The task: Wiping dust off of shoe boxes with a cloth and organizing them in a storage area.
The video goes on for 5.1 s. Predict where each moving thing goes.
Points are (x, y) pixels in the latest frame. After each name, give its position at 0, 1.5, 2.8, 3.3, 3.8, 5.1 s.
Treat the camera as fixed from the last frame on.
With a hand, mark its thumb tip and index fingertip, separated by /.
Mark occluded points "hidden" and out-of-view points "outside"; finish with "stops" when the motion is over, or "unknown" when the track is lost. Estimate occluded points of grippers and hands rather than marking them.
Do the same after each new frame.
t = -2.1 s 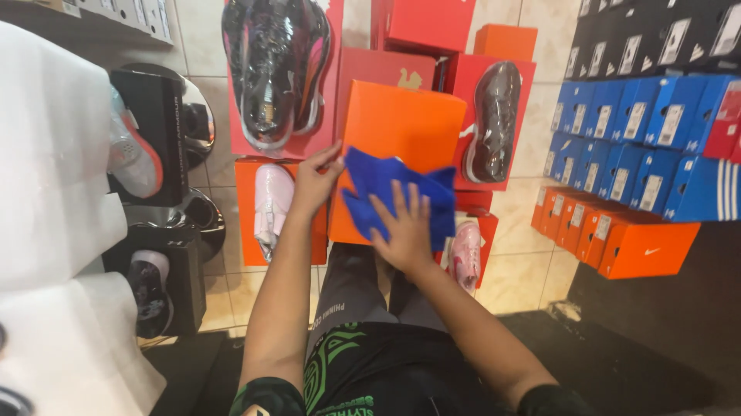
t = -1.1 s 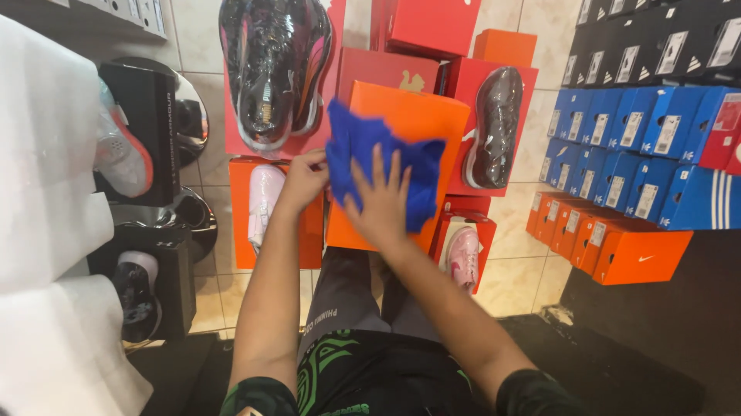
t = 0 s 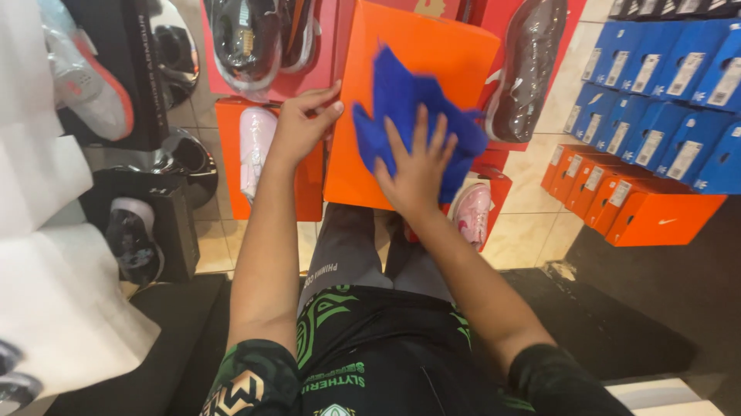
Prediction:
blue cloth: (415, 127) (383, 53) (427, 145) (383, 107) (362, 165) (468, 64)
left hand: (339, 109)/(337, 89) (338, 106)/(340, 93) (341, 107)/(338, 85) (335, 111)/(342, 103) (332, 109)/(332, 92) (357, 108)/(327, 80)
right hand: (375, 164)/(381, 123) (347, 88)/(344, 32) (386, 178)/(393, 139) (341, 136)/(343, 96) (326, 194)/(325, 161) (473, 52)/(476, 40)

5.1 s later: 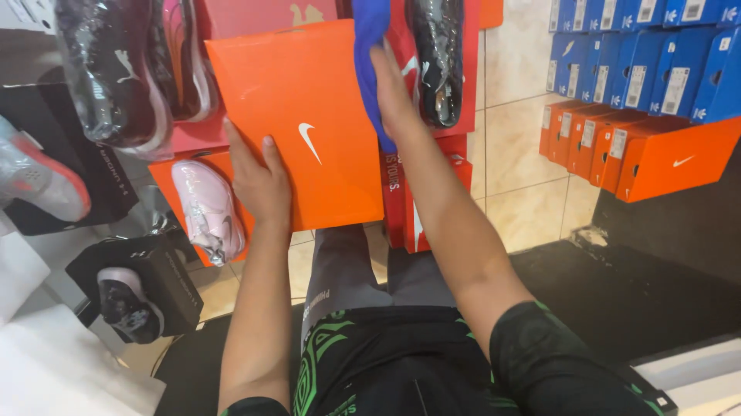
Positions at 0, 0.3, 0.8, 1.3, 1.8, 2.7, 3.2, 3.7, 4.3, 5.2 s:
blue cloth: (370, 64) (385, 141) (386, 125) (373, 47) (390, 134) (332, 37) (267, 33) (268, 30) (292, 25) (260, 29)
right hand: (365, 52)/(375, 36) (376, 141)/(374, 129) (386, 122)/(379, 114) (369, 56)/(361, 43) (388, 140)/(378, 137) (308, 62)/(309, 18) (206, 21)/(240, 32) (197, 20)/(232, 16) (234, 18)/(266, 30) (238, 65)/(212, 21)

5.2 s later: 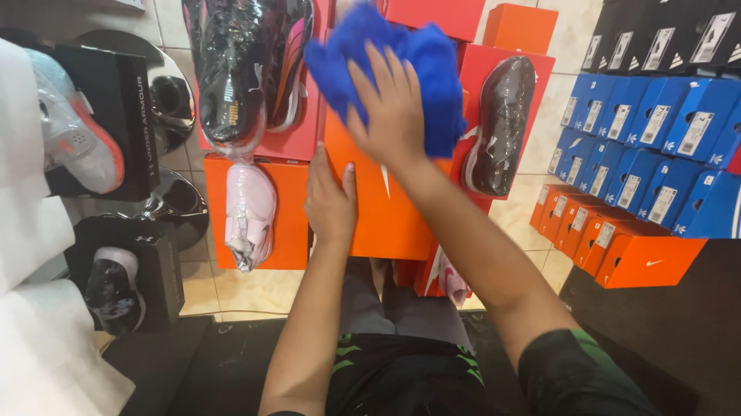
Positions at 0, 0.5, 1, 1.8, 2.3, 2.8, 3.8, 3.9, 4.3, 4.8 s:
blue cloth: (388, 81) (423, 101) (417, 109) (404, 127) (415, 150) (410, 207) (444, 143) (450, 130) (434, 209) (435, 167)
left hand: (350, 165)/(320, 146) (345, 162)/(323, 140) (326, 165)/(321, 143) (310, 202)/(280, 160) (324, 206)/(292, 158) (318, 207)/(283, 159) (354, 157)/(314, 138) stops
right hand: (354, 103)/(351, 63) (380, 132)/(391, 82) (387, 154)/(394, 109) (358, 158)/(356, 115) (390, 188)/(396, 150) (378, 233)/(374, 199) (433, 123)/(444, 105) (446, 109)/(449, 93) (430, 202)/(438, 179) (409, 186)/(447, 149)

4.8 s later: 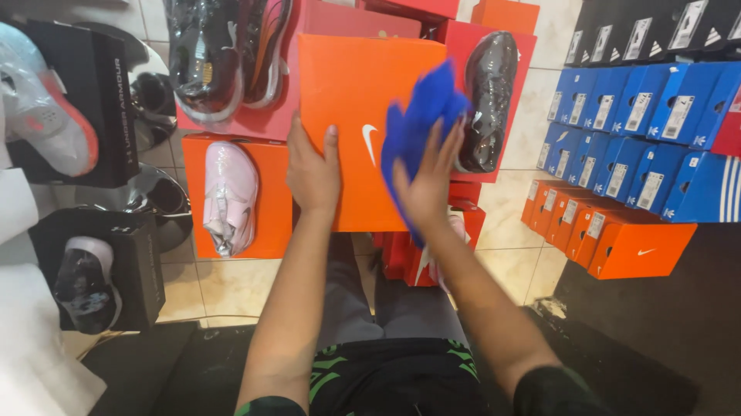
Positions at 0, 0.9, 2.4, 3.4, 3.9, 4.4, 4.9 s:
blue cloth: (419, 141) (324, 121) (319, 148) (324, 63) (313, 177) (331, 201) (317, 189)
orange Nike shoe box: (369, 135) (374, 125) (373, 121) (370, 125) (370, 125) (367, 118) (372, 119)
left hand: (332, 128)/(297, 114) (346, 130)/(301, 99) (331, 141)/(309, 117) (337, 57)/(313, 38) (311, 172)/(299, 154) (350, 205)/(332, 199) (318, 201)/(302, 194)
right hand: (393, 163)/(430, 121) (384, 127)/(403, 88) (361, 140)/(396, 96) (361, 140)/(395, 95) (357, 140)/(392, 95) (357, 136)/(395, 92) (360, 131)/(399, 86)

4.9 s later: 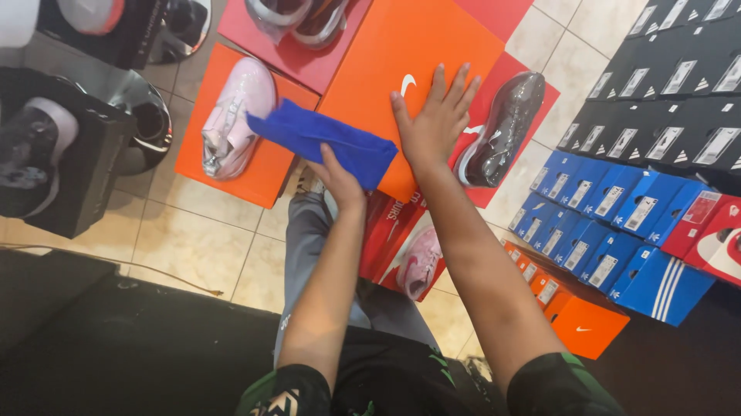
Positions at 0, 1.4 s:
blue cloth: (324, 141) (368, 214)
left hand: (323, 150)/(306, 144) (378, 210)/(369, 212)

